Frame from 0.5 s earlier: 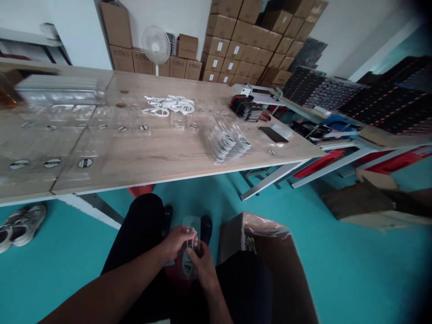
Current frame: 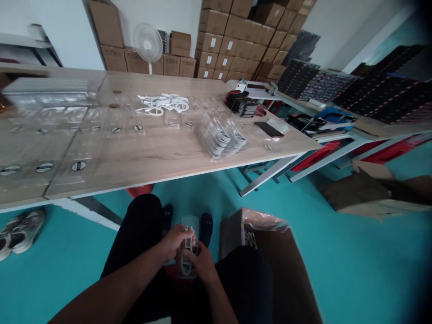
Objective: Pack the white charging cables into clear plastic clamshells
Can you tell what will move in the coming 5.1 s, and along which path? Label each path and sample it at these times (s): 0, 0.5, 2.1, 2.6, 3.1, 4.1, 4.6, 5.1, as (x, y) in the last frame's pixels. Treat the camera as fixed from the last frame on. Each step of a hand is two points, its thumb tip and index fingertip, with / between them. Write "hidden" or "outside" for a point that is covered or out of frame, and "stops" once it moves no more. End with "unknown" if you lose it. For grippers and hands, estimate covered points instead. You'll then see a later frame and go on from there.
clear plastic clamshell: (188, 247) (188, 241) (192, 272) (191, 271) (191, 268) (194, 258) (193, 252) (192, 249)
white charging cable: (186, 255) (188, 246) (189, 276) (187, 277) (186, 278) (192, 264) (192, 258) (191, 255)
left hand: (195, 229)/(192, 231) (192, 225)/(192, 222) (203, 277)/(205, 258) (200, 277)/(204, 259) (198, 269)/(200, 254) (201, 258)/(205, 248) (196, 242)/(200, 235) (196, 232)/(197, 230)
right hand: (184, 251)/(186, 244) (187, 254)/(188, 250) (207, 268)/(207, 271) (206, 266)/(208, 272) (203, 263)/(204, 275) (206, 241)/(212, 231) (201, 243)/(204, 231) (198, 243)/(202, 233)

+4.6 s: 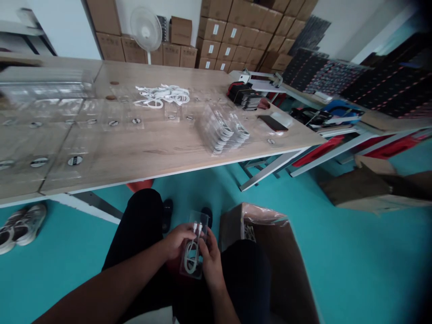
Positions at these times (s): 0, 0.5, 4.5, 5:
clear plastic clamshell: (194, 246) (193, 243) (197, 142) (197, 142)
white charging cable: (192, 252) (192, 249) (197, 144) (197, 144)
left hand: (197, 237)/(201, 230) (197, 227)/(197, 225) (155, 86)/(157, 82) (145, 104)/(144, 99)

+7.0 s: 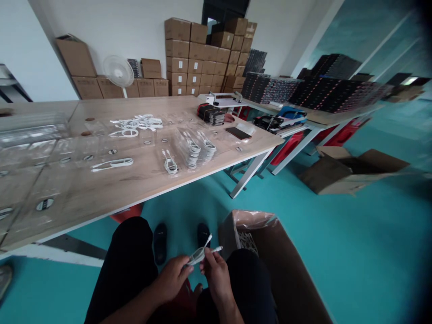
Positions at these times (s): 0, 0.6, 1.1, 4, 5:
clear plastic clamshell: (46, 202) (46, 202) (46, 202) (185, 237) (183, 253)
white charging cable: (200, 255) (194, 255) (192, 256) (204, 246) (189, 257)
left hand: (195, 265)/(192, 270) (185, 247)/(182, 264) (185, 249)/(180, 263) (194, 275)/(194, 288) unknown
right hand: (207, 248)/(203, 251) (192, 259)/(193, 269) (197, 251)/(201, 249) (196, 252)/(197, 248) (186, 254)/(187, 258)

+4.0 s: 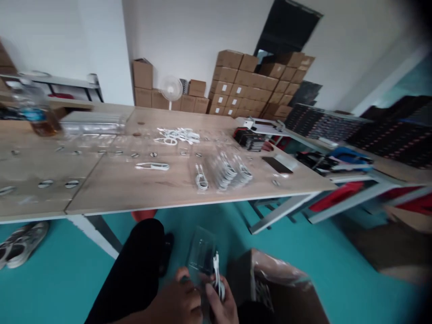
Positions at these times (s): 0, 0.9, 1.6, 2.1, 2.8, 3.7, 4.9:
clear plastic clamshell: (200, 261) (193, 279) (192, 280) (189, 282) (190, 281) (190, 286) (184, 282)
white charging cable: (218, 280) (197, 285) (195, 289) (191, 286) (192, 289) (189, 294) (183, 290)
right hand: (210, 284)/(209, 279) (196, 281)/(194, 285) (194, 279)/(192, 288) (192, 281)/(190, 285) (199, 283)/(197, 285) (200, 289)/(193, 291) (189, 297)/(193, 283)

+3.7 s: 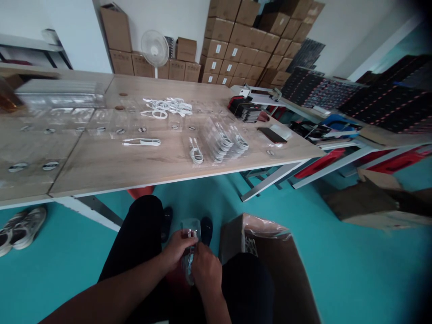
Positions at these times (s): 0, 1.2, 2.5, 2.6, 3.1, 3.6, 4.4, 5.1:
clear plastic clamshell: (191, 248) (185, 244) (187, 246) (188, 246) (193, 249) (192, 250) (189, 242) (189, 239)
white charging cable: (190, 254) (185, 251) (188, 253) (190, 254) (194, 257) (191, 258) (190, 249) (191, 245)
left hand: (199, 238)/(196, 237) (191, 227)/(187, 232) (192, 227)/(189, 228) (192, 232)/(190, 227) (196, 238)/(196, 232) (197, 240)/(197, 237) (192, 231)/(193, 225) (194, 237)/(191, 221)
right hand: (199, 249)/(194, 251) (191, 256)/(193, 245) (194, 249)/(192, 239) (195, 249)/(195, 239) (193, 246)/(195, 240) (191, 246)/(193, 239) (195, 248)/(193, 238) (193, 252)/(195, 240)

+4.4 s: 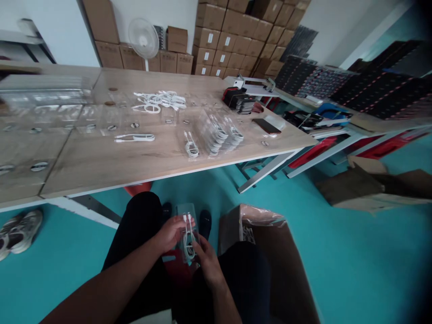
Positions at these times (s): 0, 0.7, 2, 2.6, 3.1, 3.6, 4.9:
clear plastic clamshell: (188, 234) (188, 232) (189, 192) (193, 140) stops
white charging cable: (189, 241) (190, 237) (188, 196) (195, 142) stops
white charging cable: (136, 138) (136, 138) (136, 138) (136, 138) (140, 140) (208, 249) (208, 235)
left hand: (190, 224)/(191, 218) (192, 229)/(189, 214) (182, 186)/(165, 162) (194, 137)/(190, 126) (149, 141)/(154, 143) unknown
right hand: (194, 240)/(192, 231) (192, 244)/(194, 232) (209, 238)/(196, 231) unknown

